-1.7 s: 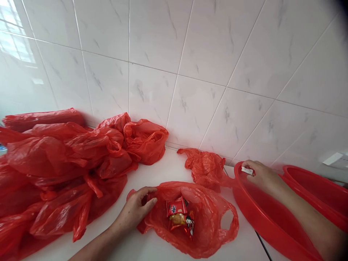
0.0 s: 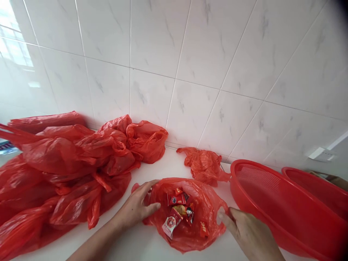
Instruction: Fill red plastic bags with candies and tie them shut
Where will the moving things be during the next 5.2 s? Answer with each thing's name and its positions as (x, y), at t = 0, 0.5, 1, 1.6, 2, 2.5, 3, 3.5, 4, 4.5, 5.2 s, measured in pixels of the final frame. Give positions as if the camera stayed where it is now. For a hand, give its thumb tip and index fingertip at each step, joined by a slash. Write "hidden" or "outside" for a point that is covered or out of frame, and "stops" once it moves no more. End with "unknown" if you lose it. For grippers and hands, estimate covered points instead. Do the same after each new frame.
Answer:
red plastic bag: (185, 214) (206, 189) (198, 203) (196, 201) (199, 208) (199, 210) (204, 213) (199, 225) (201, 218) (202, 218) (193, 222)
left hand: (158, 203)/(162, 182) (163, 162)/(162, 149) (163, 165)/(164, 160) (168, 208)/(168, 177) (187, 175)/(181, 181) (192, 190)/(189, 178) unknown
right hand: (217, 215)/(232, 233) (270, 170)/(265, 168) (248, 158)/(235, 168) (248, 159)/(234, 162) (212, 183)/(205, 162) (191, 183)/(191, 192) (201, 186)/(199, 203) (200, 204)/(199, 214) (199, 189)/(192, 181) (200, 182)/(190, 179) (218, 184)/(215, 180)

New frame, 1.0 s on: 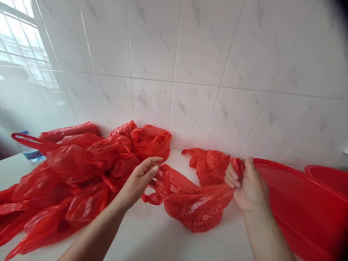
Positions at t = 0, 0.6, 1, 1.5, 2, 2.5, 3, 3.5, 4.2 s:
red plastic bag: (195, 203) (195, 202) (196, 208) (196, 211) (201, 213) (196, 226) (200, 219) (201, 219) (193, 224)
left hand: (159, 165)/(163, 161) (167, 209)/(169, 178) (183, 175)/(179, 181) (188, 190)/(185, 178) unknown
right hand: (248, 155)/(235, 166) (249, 157)/(234, 161) (208, 182)/(203, 162) (188, 183)/(189, 193) (198, 186)/(197, 203) (196, 204)/(196, 214) (199, 190)/(191, 181) (198, 183)/(189, 179) (224, 186)/(220, 181)

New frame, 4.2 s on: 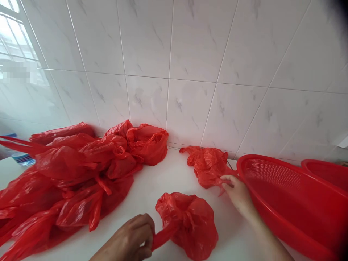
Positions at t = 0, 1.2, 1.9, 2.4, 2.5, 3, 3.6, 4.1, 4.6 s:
red plastic bag: (190, 223) (193, 228) (183, 218) (184, 213) (183, 222) (171, 235) (183, 232) (180, 241) (185, 247)
torn red plastic bag handle: (223, 188) hidden (212, 198) stops
left hand: (148, 243)/(148, 254) (176, 214)/(184, 215) (166, 200)/(160, 182) (154, 184)/(159, 191) (156, 186)/(161, 194) (167, 201)/(168, 196) (180, 234)/(177, 195) (174, 218)/(182, 199) (178, 210)/(182, 222)
right hand: (222, 183)/(218, 179) (196, 207)/(191, 194) (192, 199)/(190, 188) (214, 183)/(212, 183) (218, 182)/(210, 190) (174, 225)/(169, 201) (184, 200)/(188, 213) (183, 216)/(172, 231) (189, 225)/(183, 232)

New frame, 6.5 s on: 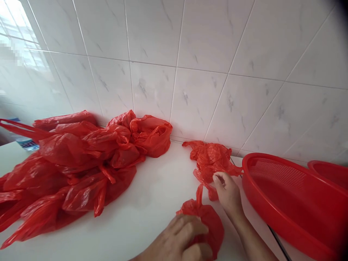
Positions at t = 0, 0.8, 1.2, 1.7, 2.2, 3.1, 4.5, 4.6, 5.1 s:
red plastic bag: (202, 225) (157, 198) (97, 173) (83, 176) stops
red plastic bag: (214, 162) (214, 162) (214, 162) (214, 162) (214, 162) (213, 156) (189, 170) (190, 171) (182, 193)
torn red plastic bag handle: (213, 193) (202, 189) (199, 188) (207, 197) (201, 207) hidden (177, 147) stops
left hand: outside/(209, 256) (147, 203)/(153, 203) (82, 180)/(98, 173) (132, 188)/(137, 177) (196, 231)/(206, 193) (181, 155)/(178, 159) (184, 171)/(182, 167) (183, 174)/(184, 170) (184, 181)/(180, 179)

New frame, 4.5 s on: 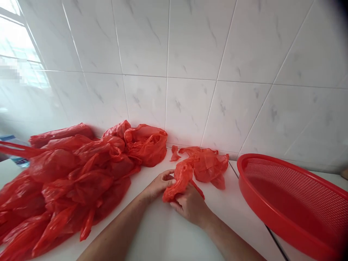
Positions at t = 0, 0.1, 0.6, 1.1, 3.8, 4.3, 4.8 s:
red plastic bag: (182, 180) (182, 181) (176, 204) (188, 188) (188, 232) (191, 234) (194, 237)
small bunch of red and white wrapped candies: hidden hidden hidden (315, 235) (315, 235) (315, 235) (300, 210)
left hand: (178, 180)/(178, 176) (177, 185)/(178, 180) (178, 192)/(174, 190) (156, 192)/(150, 177) (153, 210)/(153, 211) unknown
right hand: (172, 199)/(169, 197) (174, 198)/(171, 199) (175, 196)/(179, 200) (210, 182)/(209, 180) unknown

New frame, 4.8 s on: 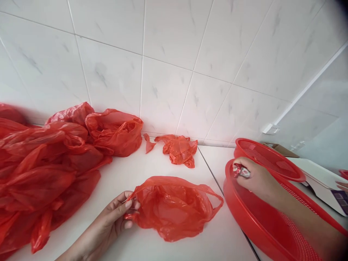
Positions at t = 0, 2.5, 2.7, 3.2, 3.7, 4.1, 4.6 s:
red plastic bag: (174, 207) (174, 210) (174, 211) (174, 211) (175, 212) (172, 211) (181, 189)
small bunch of red and white wrapped candies: (241, 171) (168, 209) (168, 209) (168, 209) (168, 209) (168, 209) hidden
handful of red patterned candy packets: hidden (238, 158) (204, 183) (162, 209) (162, 209) (162, 209) hidden
left hand: (134, 202)/(135, 201) (137, 208)/(136, 205) (137, 207)/(136, 205) (137, 209)/(137, 207) (137, 208)/(137, 205) (134, 207)/(134, 205) (143, 134)/(139, 128)
right hand: (238, 178)/(233, 174) (237, 165)/(237, 158) (207, 191)/(203, 184) (251, 194)/(262, 198) (258, 197)/(265, 202) (214, 225)/(212, 198) (215, 171)/(209, 167)

